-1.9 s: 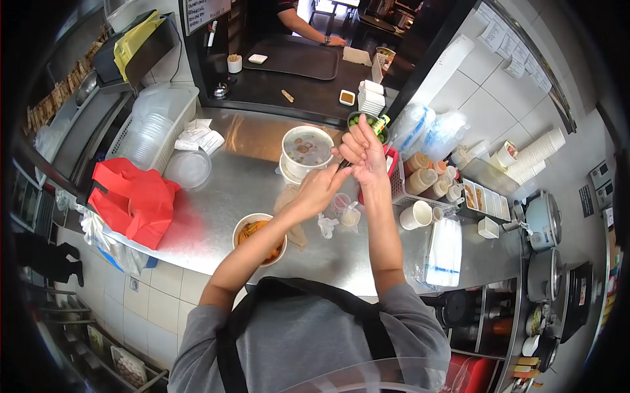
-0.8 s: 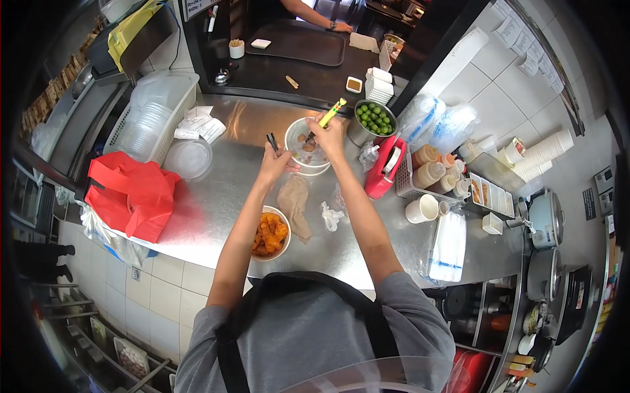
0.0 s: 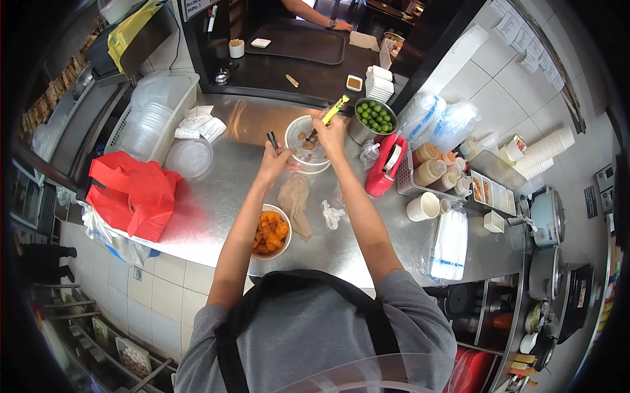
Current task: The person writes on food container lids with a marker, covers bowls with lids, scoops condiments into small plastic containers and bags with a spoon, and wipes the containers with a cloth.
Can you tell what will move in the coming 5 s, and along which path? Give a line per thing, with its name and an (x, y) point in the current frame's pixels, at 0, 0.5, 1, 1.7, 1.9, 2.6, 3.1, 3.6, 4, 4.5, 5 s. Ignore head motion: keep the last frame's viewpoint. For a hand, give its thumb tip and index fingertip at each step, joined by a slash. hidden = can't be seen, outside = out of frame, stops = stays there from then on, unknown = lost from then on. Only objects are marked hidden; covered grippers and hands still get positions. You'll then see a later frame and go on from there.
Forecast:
yellow marker: (331, 114) (336, 114) (337, 113) (335, 114) (336, 112) (339, 109) (358, 140) (423, 120) (403, 137) stops
black marker cap: (273, 140) (272, 141) (272, 142) (272, 143) (273, 143) (302, 146) (322, 162) hidden hidden hidden hidden
paper bowl of orange food: (266, 231) (266, 231) (266, 231) (266, 231) (266, 231) (266, 231) (266, 231) (266, 231) (266, 231) (263, 232) (244, 208)
left hand: (291, 150)/(280, 147) (290, 151)/(280, 147) (291, 150)/(280, 147) (290, 151)/(280, 148) (291, 151)/(280, 148) (305, 155)/(295, 149) (328, 173)/(311, 164) (235, 194)/(229, 178) (233, 211)/(236, 206) (260, 205)/(256, 202) (221, 195)/(221, 199)
right hand: (314, 117)/(319, 123) (318, 118)/(323, 121) (322, 118)/(326, 120) (321, 119)/(327, 121) (323, 119)/(327, 120) (313, 109)/(323, 119) (376, 121)/(385, 117) (420, 123)/(425, 117) (336, 170)/(328, 171) (263, 202)/(266, 196) (265, 202)/(270, 197)

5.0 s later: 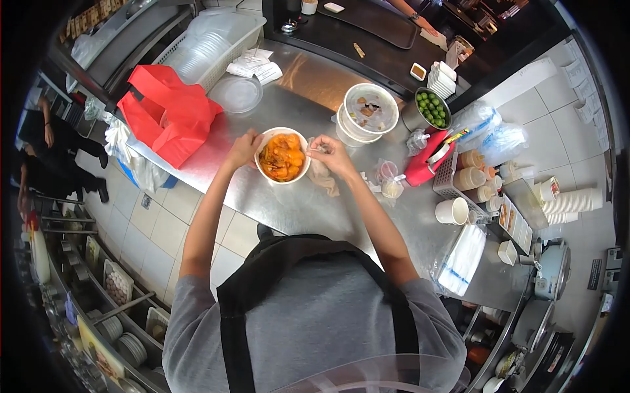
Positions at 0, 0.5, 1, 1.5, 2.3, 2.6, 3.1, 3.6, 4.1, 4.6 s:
paper bowl of orange food: (282, 155) (295, 126) stops
beige cloth: (322, 175) (301, 170) (324, 183) (332, 187) hidden hidden hidden hidden (321, 183) (321, 183)
white plate with bamboo steamer of food: hidden hidden hidden outside outside outside outside outside outside (453, 387)
left hand: (263, 136)/(260, 140) (287, 152)/(292, 151) (319, 183)/(323, 178) (342, 188)/(353, 172) outside outside outside outside outside (463, 366)/(459, 361)
right hand: (308, 154)/(314, 150) (316, 152)/(316, 153) (321, 194)/(339, 178) (345, 258)/(368, 254) outside outside outside outside outside outside/(467, 386)

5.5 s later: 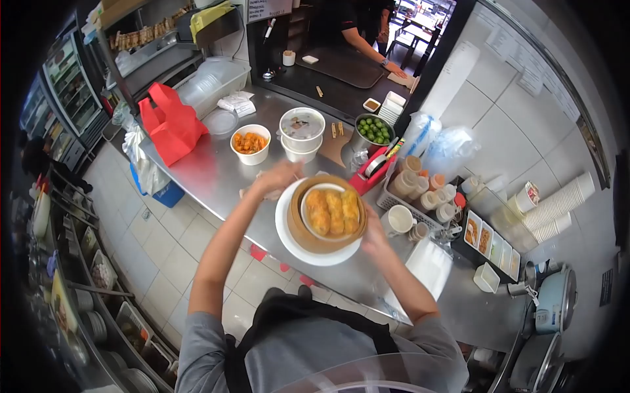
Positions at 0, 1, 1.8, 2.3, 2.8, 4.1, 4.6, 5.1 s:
beige cloth: (258, 189) (258, 189) (258, 189) (258, 189) (258, 189) (273, 192) (270, 193) (277, 196)
white plate with bamboo steamer of food: (323, 218) (344, 91) (337, 90) (334, 62) stops
red tote bag: (170, 124) (170, 124) (170, 124) (170, 124) (235, 54) (295, 62) stops
clear round plastic lid: (219, 122) (219, 122) (219, 122) (219, 122) (219, 122) (219, 122) (237, 132) (203, 125)
left hand: (304, 160)/(300, 180) (310, 111)/(320, 105) (163, 92)/(134, 87) (161, 74)/(159, 67) outside (257, 195)/(257, 193) (225, 135)/(221, 138) (184, 137)/(184, 135)
right hand: (358, 206)/(350, 196) (362, 101)/(365, 101) (359, 91)/(352, 93) (410, 69)/(409, 68) (510, 144)/(510, 140) (271, 191)/(273, 182) (267, 192)/(271, 179) (271, 160)/(272, 156)

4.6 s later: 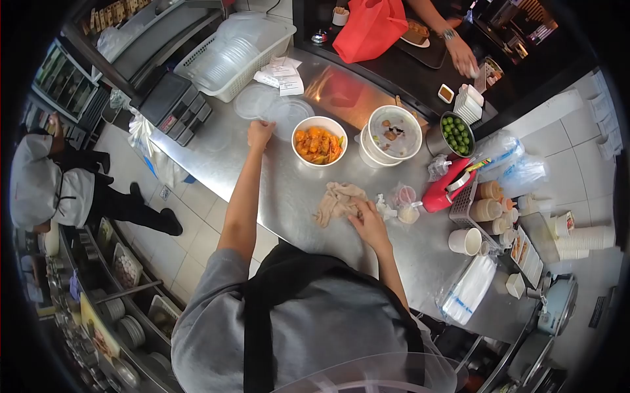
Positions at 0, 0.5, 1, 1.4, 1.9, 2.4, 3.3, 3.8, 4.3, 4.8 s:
clear round plastic lid: (287, 118) (252, 127) (306, 194) (331, 199) (345, 211) (352, 204) (345, 204) (350, 201) (346, 196) (331, 171)
crumpled white tissue: (384, 208) (382, 208) (379, 207) (373, 204) (362, 203) (327, 206) (340, 184) (339, 188) (346, 189) (351, 199)
left hand: (272, 124)/(266, 126) (225, 150)/(224, 145) (279, 177)/(299, 170) (316, 182)/(330, 172) (325, 191)/(345, 186) (329, 181)/(350, 177) (323, 193)/(338, 176) (324, 192)/(339, 172) (317, 183)/(334, 164) (300, 169)/(312, 145)
right hand: (352, 219)/(355, 201) (366, 190)/(365, 182) (378, 218)/(378, 210) (368, 208)/(374, 200) (362, 201)/(369, 188) (334, 209)/(334, 199) (350, 196)/(351, 185) (353, 200)/(354, 189) (360, 197)/(360, 186) (358, 212)/(361, 201)

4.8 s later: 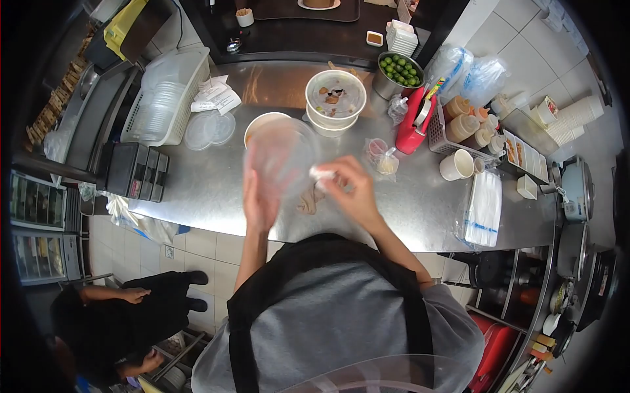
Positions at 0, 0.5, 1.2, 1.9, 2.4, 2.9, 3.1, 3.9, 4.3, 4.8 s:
paper bowl of orange food: (270, 137) (270, 137) (270, 137) (273, 158) (279, 161) (279, 161) (279, 161) (279, 161) (270, 157) (259, 158)
clear round plastic lid: (280, 158) (270, 135) (266, 132) (273, 157) (279, 160) (279, 160) (279, 160) (279, 160) (270, 156) (259, 157)
crumpled white tissue: (320, 175) (363, 166) (357, 169) stops
left hand: (251, 170)/(254, 143) (292, 159)/(294, 137) (260, 125)/(244, 116) (252, 142)/(242, 137) (247, 159)/(239, 155) (417, 131)/(419, 141) (422, 133)/(418, 138) (299, 98)/(295, 87) (244, 153)/(241, 147) (242, 168)/(233, 153)
right hand: (325, 184)/(322, 173) (359, 173)/(355, 162) (263, 125)/(265, 103) (278, 131)/(278, 142) (368, 143)/(365, 142) (427, 144)/(442, 144) (419, 215)/(432, 216) (354, 202)/(349, 197) (296, 165)/(296, 166) (287, 141)/(282, 141)

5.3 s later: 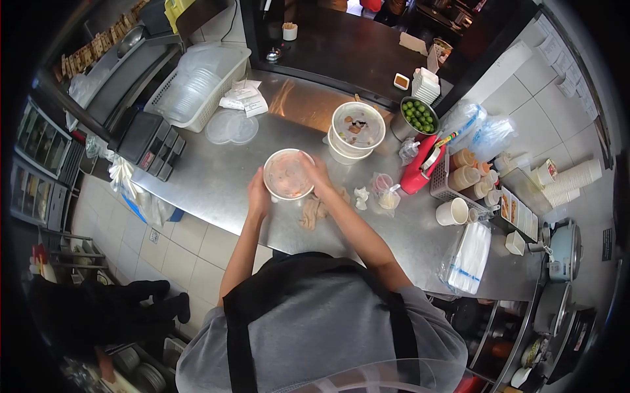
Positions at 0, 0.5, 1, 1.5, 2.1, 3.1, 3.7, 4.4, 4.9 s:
yellow marker: (446, 140) (446, 140) (446, 140) (446, 140) (446, 140) (446, 140) (446, 140) (431, 129) (505, 258)
lidded white tub of soup: (357, 127) (357, 127) (357, 127) (361, 119) (393, 71) (354, 130) (353, 129) (360, 131) (360, 131)
left hand: (262, 172)/(267, 165) (264, 170)/(272, 165) (258, 170)/(262, 165) (335, 106)/(349, 109) (345, 44)/(367, 64) (343, 108)/(342, 112) (342, 106)/(340, 103) (436, 162)/(430, 169) (475, 308)/(448, 304)
right hand: (303, 153)/(302, 156) (336, 176)/(328, 176) (442, 129)/(443, 129) (393, 108)/(383, 105) (454, 73)/(431, 60) (369, 112)/(369, 112) (387, 104)/(391, 101) (463, 145)/(493, 131) (536, 330)/(502, 334)

